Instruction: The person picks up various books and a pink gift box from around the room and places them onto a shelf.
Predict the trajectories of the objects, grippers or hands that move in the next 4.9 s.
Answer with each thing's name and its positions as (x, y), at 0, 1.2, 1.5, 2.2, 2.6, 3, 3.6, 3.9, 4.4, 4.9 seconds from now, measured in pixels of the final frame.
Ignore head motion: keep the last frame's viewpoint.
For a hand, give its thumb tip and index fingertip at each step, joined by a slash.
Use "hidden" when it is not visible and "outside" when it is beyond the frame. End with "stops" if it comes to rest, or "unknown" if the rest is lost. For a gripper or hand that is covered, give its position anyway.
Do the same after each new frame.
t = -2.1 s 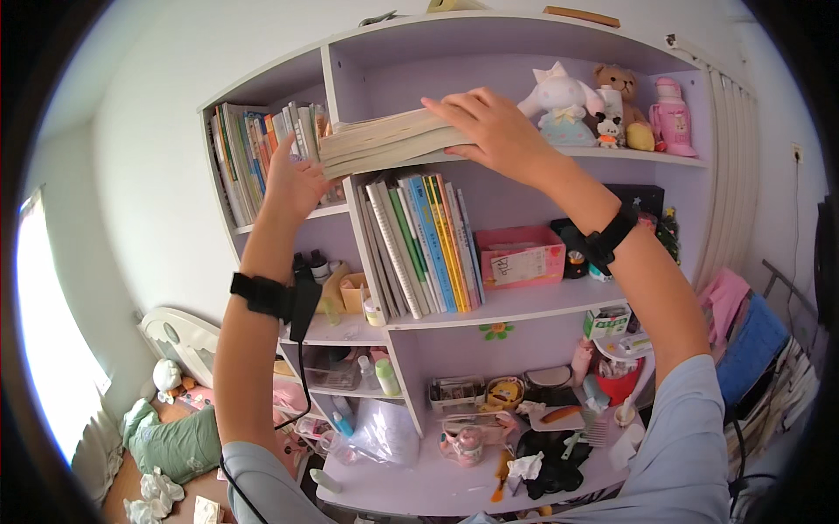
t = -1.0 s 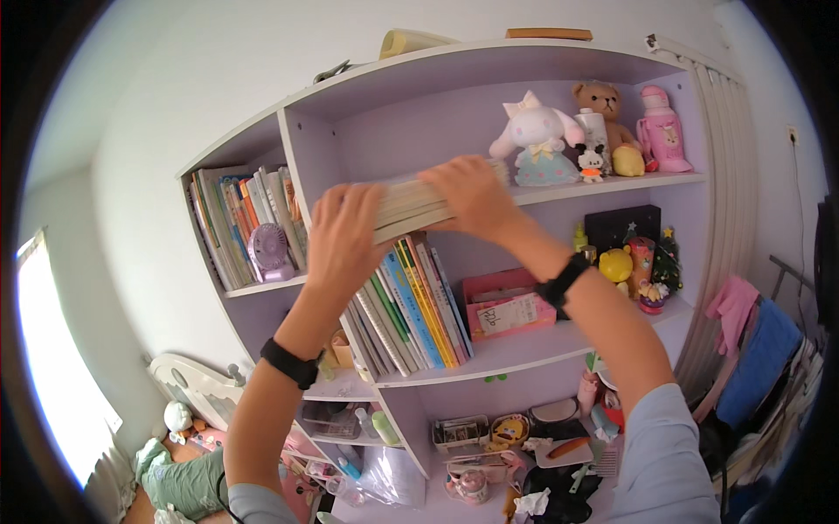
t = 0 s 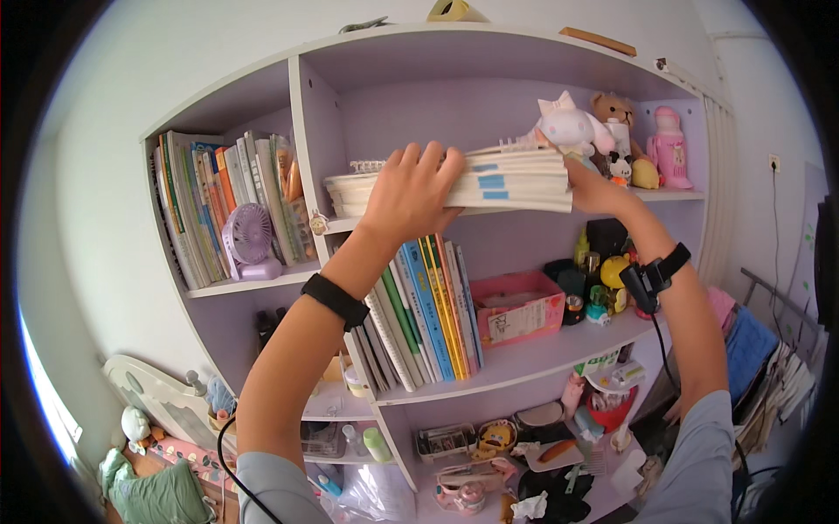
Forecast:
stack of cream books with blue spine marks: (459, 183) (440, 181) (441, 184) (438, 188) (438, 188) (438, 188) (438, 188) hidden hidden hidden
lavender spiral notebook with stickers: (459, 152) (454, 157) (444, 159) (449, 158) (558, 389) outside outside hidden hidden hidden
left hand: (452, 202)/(450, 166) (441, 192)/(432, 155) (375, 198)/(374, 147) (390, 233)/(372, 174) (419, 463)/(433, 412) outside outside unknown
right hand: (550, 192)/(537, 136) (523, 167)/(513, 155) (514, 177)/(499, 134) (511, 162)/(515, 147) (601, 427)/(598, 409) outside unknown

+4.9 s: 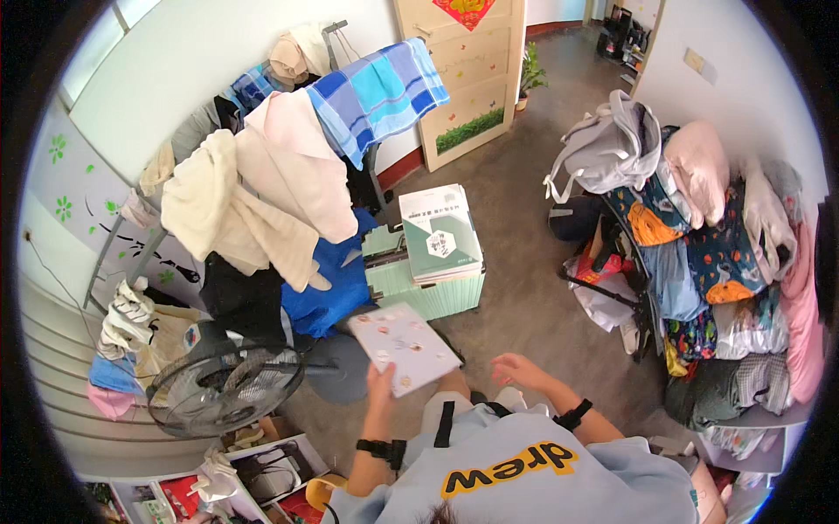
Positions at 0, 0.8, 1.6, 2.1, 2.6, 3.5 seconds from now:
lavender spiral notebook with stickers: (404, 348) (394, 285) (385, 270) stops
book stack with green and white cover: (439, 232) (440, 234) (441, 247) (462, 257) (462, 252) (455, 280)
left hand: (393, 363)/(390, 353) (379, 311)/(377, 306) (423, 277)/(409, 282) (431, 303)/(440, 316) (463, 292)/(461, 296) (438, 297)/(426, 303)
right hand: (497, 366)/(491, 364) (480, 264)/(487, 247) (460, 261)/(477, 253) (484, 256)/(481, 266) (464, 220)/(470, 202) (481, 249)/(484, 251)

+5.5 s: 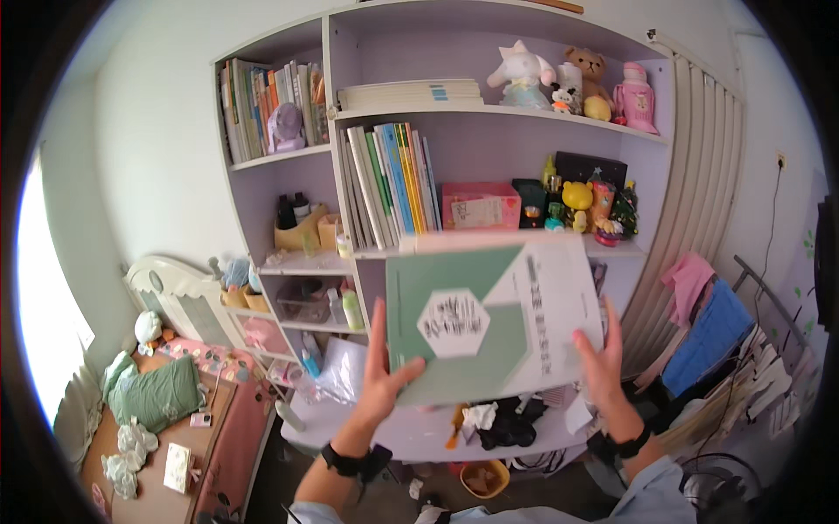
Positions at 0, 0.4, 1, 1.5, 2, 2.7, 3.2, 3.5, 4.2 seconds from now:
book stack with green and white cover: (494, 318) (458, 106) (418, 77) stops
left hand: (428, 374)/(392, 316) (373, 110)/(355, 79) (345, 71)/(329, 62) (403, 101)/(396, 67) (401, 122)/(381, 86) (377, 117)/(389, 101) (381, 120)/(385, 106) stops
right hand: (582, 339)/(596, 311) (538, 103)/(554, 86) (466, 56)/(468, 65) (460, 81)/(468, 54) (482, 60)/(477, 76) (473, 59)/(474, 77) (504, 106)/(499, 101) (510, 106)/(507, 104) (515, 99)/(514, 98)

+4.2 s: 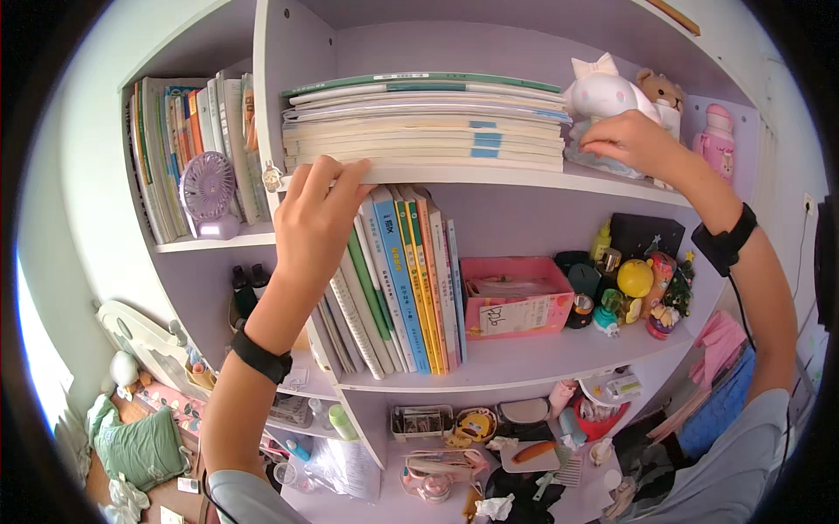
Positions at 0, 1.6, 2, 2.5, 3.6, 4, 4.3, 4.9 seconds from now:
left hand: (361, 188)/(367, 164) outside unknown
right hand: (592, 151)/(588, 148) outside unknown

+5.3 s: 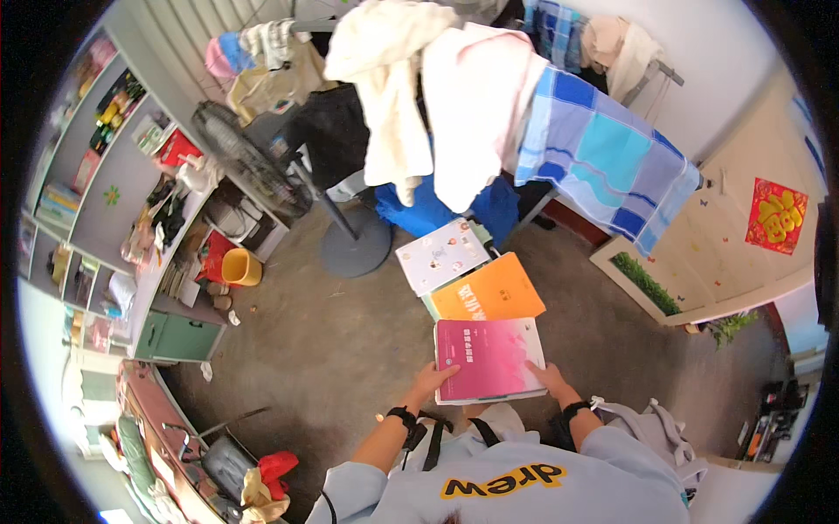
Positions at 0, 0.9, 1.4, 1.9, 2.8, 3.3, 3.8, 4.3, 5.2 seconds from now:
book stack with pink cover: (489, 359) (289, 401) (210, 328) (146, 278) hidden hidden hidden hidden hidden
left hand: (455, 366)/(450, 366) (274, 438)/(281, 434) (192, 366)/(199, 364) (133, 313)/(136, 309) unknown
right hand: (526, 362)/(536, 366) (319, 378)/(331, 362) (234, 306)/(245, 296) (158, 257)/(167, 248) unknown

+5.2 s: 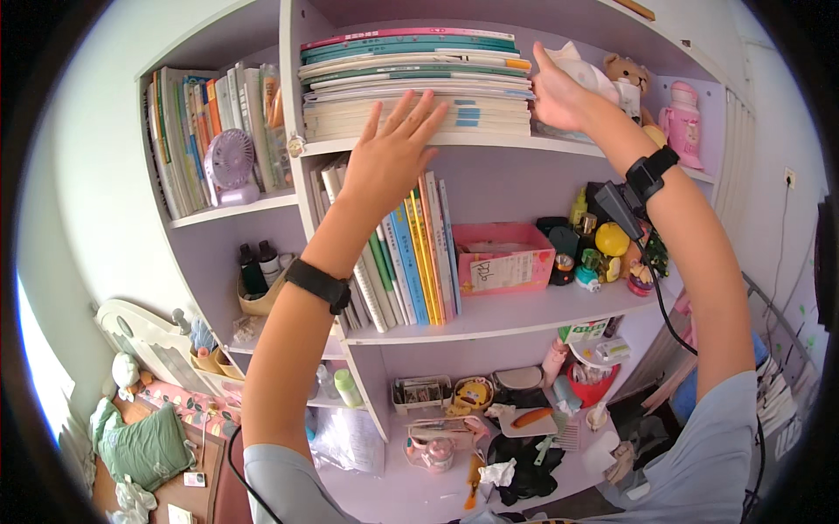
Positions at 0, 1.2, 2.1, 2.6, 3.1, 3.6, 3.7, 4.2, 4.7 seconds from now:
left hand: (434, 151)/(450, 107) outside unknown
right hand: (535, 43)/(498, 73) outside unknown

